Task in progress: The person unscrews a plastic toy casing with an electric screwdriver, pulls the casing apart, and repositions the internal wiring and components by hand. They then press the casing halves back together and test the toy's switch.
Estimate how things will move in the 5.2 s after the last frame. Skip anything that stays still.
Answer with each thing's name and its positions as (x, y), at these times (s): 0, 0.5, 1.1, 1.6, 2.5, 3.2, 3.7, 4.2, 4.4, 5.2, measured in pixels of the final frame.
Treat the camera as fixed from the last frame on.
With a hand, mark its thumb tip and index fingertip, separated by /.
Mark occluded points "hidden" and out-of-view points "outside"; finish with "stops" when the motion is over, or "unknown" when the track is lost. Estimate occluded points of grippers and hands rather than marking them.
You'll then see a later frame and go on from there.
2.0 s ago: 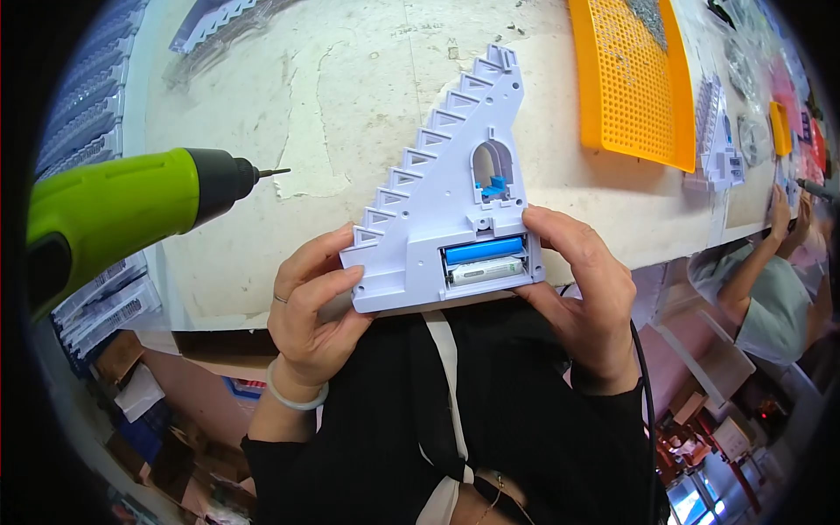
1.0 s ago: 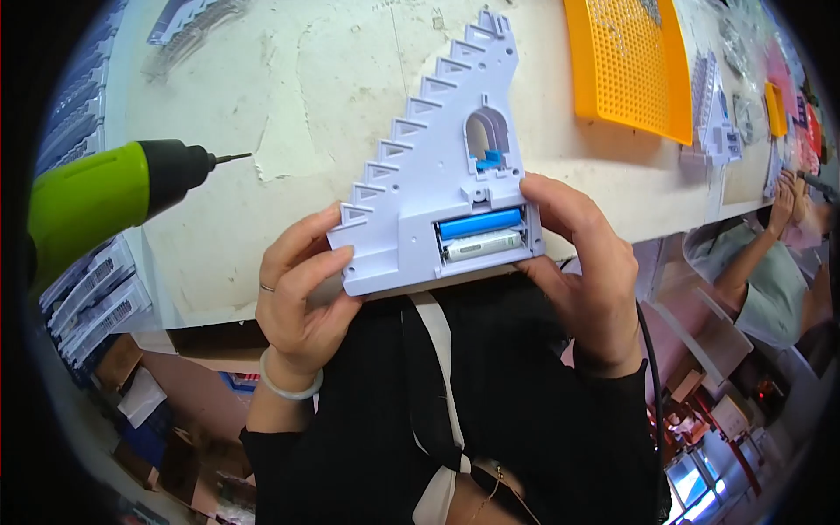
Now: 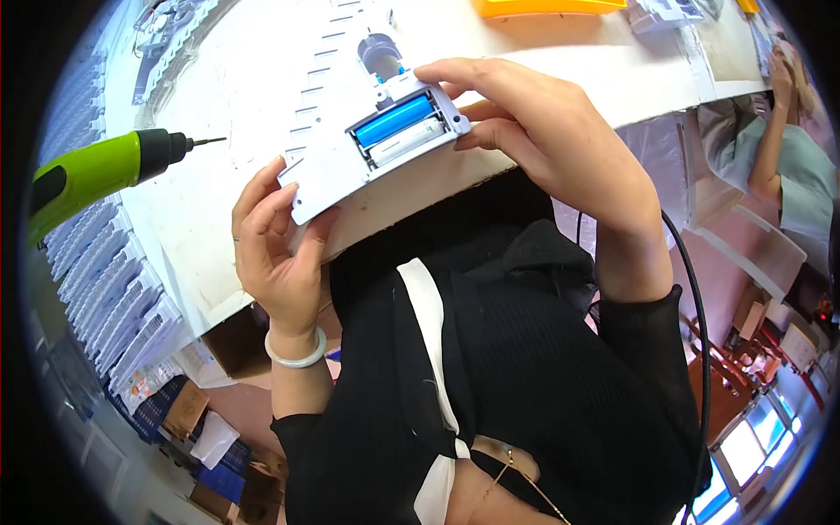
left hand: (326, 211)/(294, 184) (317, 214)/(296, 189) (323, 206)/(295, 192) (325, 206)/(318, 170) (329, 208)/(322, 166) (333, 208)/(327, 165) (336, 207)/(330, 168) (333, 213)/(328, 171) (336, 213)/(326, 171) (335, 214)/(330, 165)
right hand: (476, 118)/(429, 70) (476, 121)/(425, 72) (462, 131)/(428, 67) (461, 135)/(427, 68) (463, 138)/(433, 77) (462, 144)/(432, 79) (470, 144)/(439, 83) (477, 148)/(432, 81) (473, 155)/(432, 84) (450, 157)/(423, 83)

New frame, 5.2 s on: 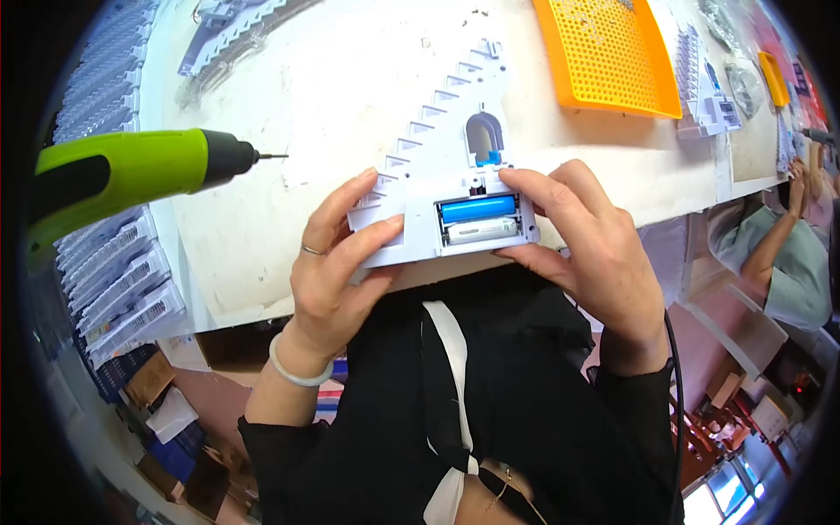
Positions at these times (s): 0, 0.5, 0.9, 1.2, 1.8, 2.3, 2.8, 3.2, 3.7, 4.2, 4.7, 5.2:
lavender casing half with battery compartment: (449, 176) (453, 184) (451, 182) (449, 182) (450, 184) (448, 176) (447, 173) (448, 174) (455, 177) (452, 185) (414, 255) (426, 274)
lavender casing half with speaker and wires: hidden hidden hidden hidden hidden hidden hidden hidden hidden hidden (445, 172) (440, 199)
small blue plastic trigger: (488, 159) (492, 163) (490, 162) (489, 161) (489, 161) (485, 157) (486, 158) (482, 164) (486, 168) (487, 166) (432, 235) (453, 280)
left hand: (387, 262)/(403, 223) (390, 260)/(405, 231) (392, 260)/(407, 230) (392, 259)/(403, 232) (394, 265)/(400, 232) (396, 260)/(394, 224) (401, 257)/(392, 229) (409, 252)/(392, 235) (406, 252)/(395, 226) (432, 247)/(394, 145) (434, 311)/(391, 193) (447, 332)/(440, 243)
right hand: (515, 244)/(515, 177) (519, 253)/(518, 182) (519, 253)/(514, 181) (517, 251)/(508, 183) (519, 251)/(508, 185) (518, 242)/(507, 174) (520, 242)/(507, 175) (525, 234)/(505, 174) (529, 230)/(510, 176) (517, 246)/(533, 166) (507, 323)/(533, 210) (503, 326)/(538, 258)

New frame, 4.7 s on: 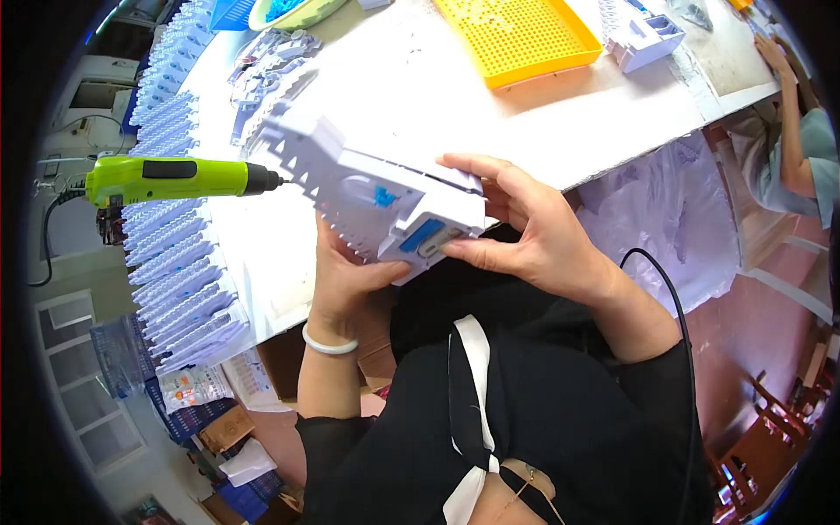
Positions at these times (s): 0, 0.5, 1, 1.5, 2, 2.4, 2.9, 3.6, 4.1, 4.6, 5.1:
lavender casing half with battery compartment: (374, 213) (385, 226) (405, 163) (396, 157) (494, 104) (480, 114) (509, 112) (520, 127) (520, 134) (508, 129) (500, 129)
lavender casing half with speaker and wires: (407, 165) (411, 186) (425, 184) (438, 182) (451, 181) stops
small blue plastic trigger: (383, 197) (408, 229) (428, 189) (444, 156) (461, 123) (420, 134) (392, 111) (434, 129) (436, 133) (432, 134) (429, 136)
left hand: (410, 266)/(367, 185) (428, 287)/(405, 212) (409, 211)/(401, 151) (383, 196)/(364, 149) (366, 174)/(367, 154) (408, 144)/(404, 125) (396, 124)/(397, 97) (419, 145)/(421, 132) (418, 147)/(422, 136) (411, 145)/(420, 137) (406, 156)/(417, 140)
right hand: (454, 254)/(445, 158) (457, 262)/(455, 189) (443, 220)/(431, 133) (442, 208)/(398, 162) (494, 184)/(514, 111) (486, 185)/(485, 111) (508, 192)/(516, 126) (504, 187)/(510, 125) (508, 185)/(509, 131) (501, 183)/(503, 117) (492, 180)/(492, 110)

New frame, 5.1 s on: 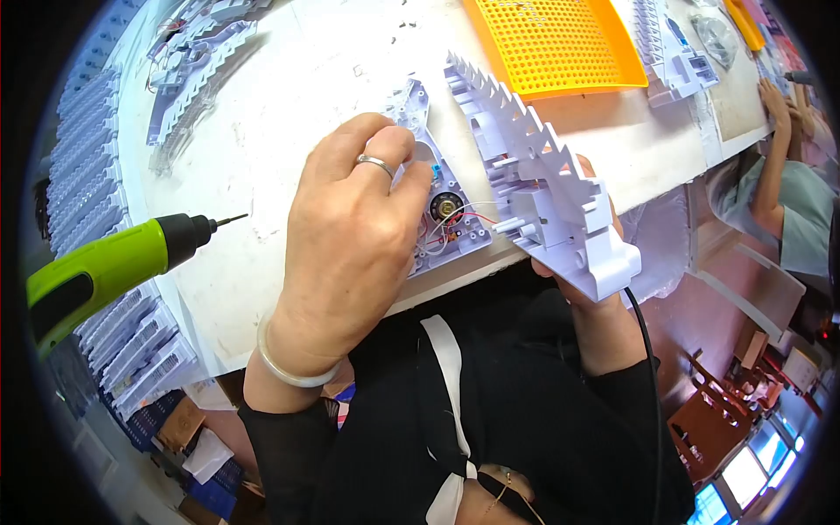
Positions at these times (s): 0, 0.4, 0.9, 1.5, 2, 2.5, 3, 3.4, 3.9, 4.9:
lavender casing half with battery compartment: (545, 190) (546, 185) (545, 175) (545, 170) (543, 159) (529, 171) (507, 177) (509, 167) (391, 234) (520, 149)
lavender casing half with speaker and wires: (440, 217) (440, 215) (437, 220) (402, 230) (402, 230) (402, 230) (402, 230) (402, 230) (402, 230) (443, 206)
left hand: (397, 194)/(416, 175) (404, 196)/(421, 175) (411, 192)/(415, 170) (418, 188)/(416, 168) (333, 247)/(323, 205) (341, 271)/(338, 245) (403, 282)/(368, 268) (423, 251)/(376, 184) (356, 382)/(274, 276) (423, 247)/(414, 253)
right hand: (523, 255)/(537, 160) (525, 254)/(539, 165) (521, 246)/(534, 158) (519, 250)/(539, 157) (526, 256)/(559, 156) (518, 261)/(540, 156) (486, 269)/(503, 154) (487, 271)/(512, 148) (442, 269)/(401, 224) (491, 242)/(511, 141)

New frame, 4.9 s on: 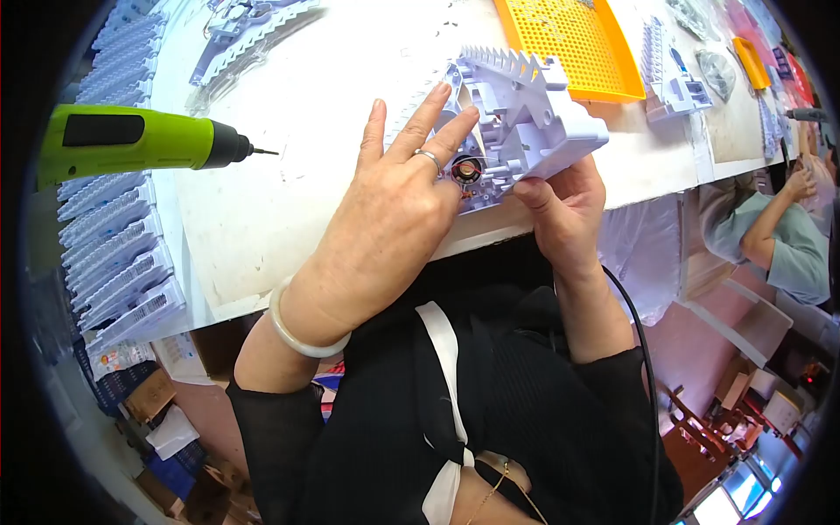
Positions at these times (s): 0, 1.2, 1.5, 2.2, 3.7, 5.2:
lavender casing half with battery compartment: (535, 118) (532, 125) (507, 135) (402, 174) (421, 168) (428, 159)
left hand: (441, 201)/(433, 202) (437, 169)/(443, 109) (436, 179)/(433, 101) (373, 259)/(359, 216) (372, 251)/(355, 221) (380, 240)/(358, 214)
right hand: (506, 189)/(529, 114) (504, 197)/(528, 115) (491, 211)/(514, 122) (461, 231)/(441, 153) (500, 212)/(493, 144) (499, 207)/(491, 146)

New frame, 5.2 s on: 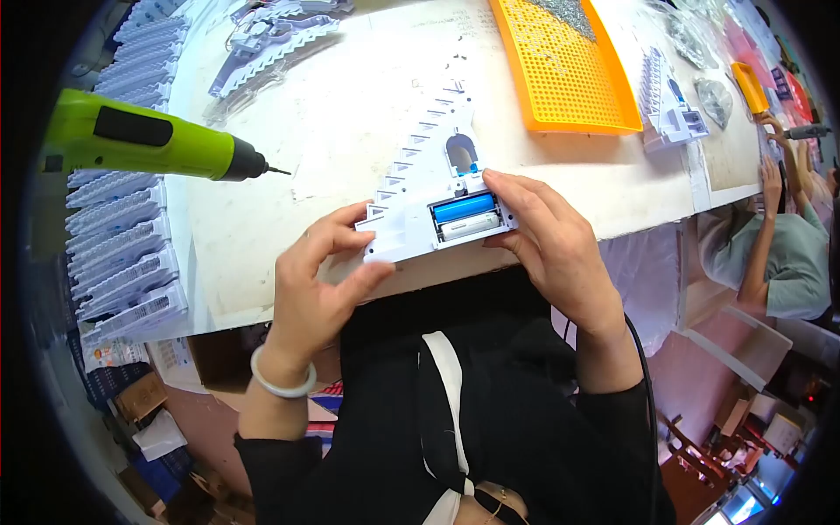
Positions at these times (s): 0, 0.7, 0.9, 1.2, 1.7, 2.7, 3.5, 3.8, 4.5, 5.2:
lavender casing half with battery compartment: (433, 186) (433, 200) (417, 197) (461, 231) (460, 234) (432, 196) (430, 179) (416, 183) (422, 181) (430, 166)
small blue plastic trigger: (470, 169) (459, 178) (438, 182) (482, 213) (481, 216) (430, 188) (457, 161) (445, 164) (457, 165) (464, 159)
left hand: (384, 262)/(365, 236) (433, 216)/(434, 164) (418, 226)/(416, 159) (458, 259)/(455, 183) (456, 248)/(460, 188) (425, 189)/(417, 139) (436, 181)/(422, 129) (429, 229)/(404, 139) (433, 222)/(401, 150) (435, 233)/(401, 123)
right hand: (498, 235)/(492, 176) (504, 251)/(518, 190) (504, 269)/(511, 182) (521, 168)/(510, 122) (478, 133)/(472, 126) (483, 269)/(491, 203) (492, 183)/(477, 172) (472, 178)/(462, 174) (476, 179)/(470, 181) (498, 202)/(478, 166)

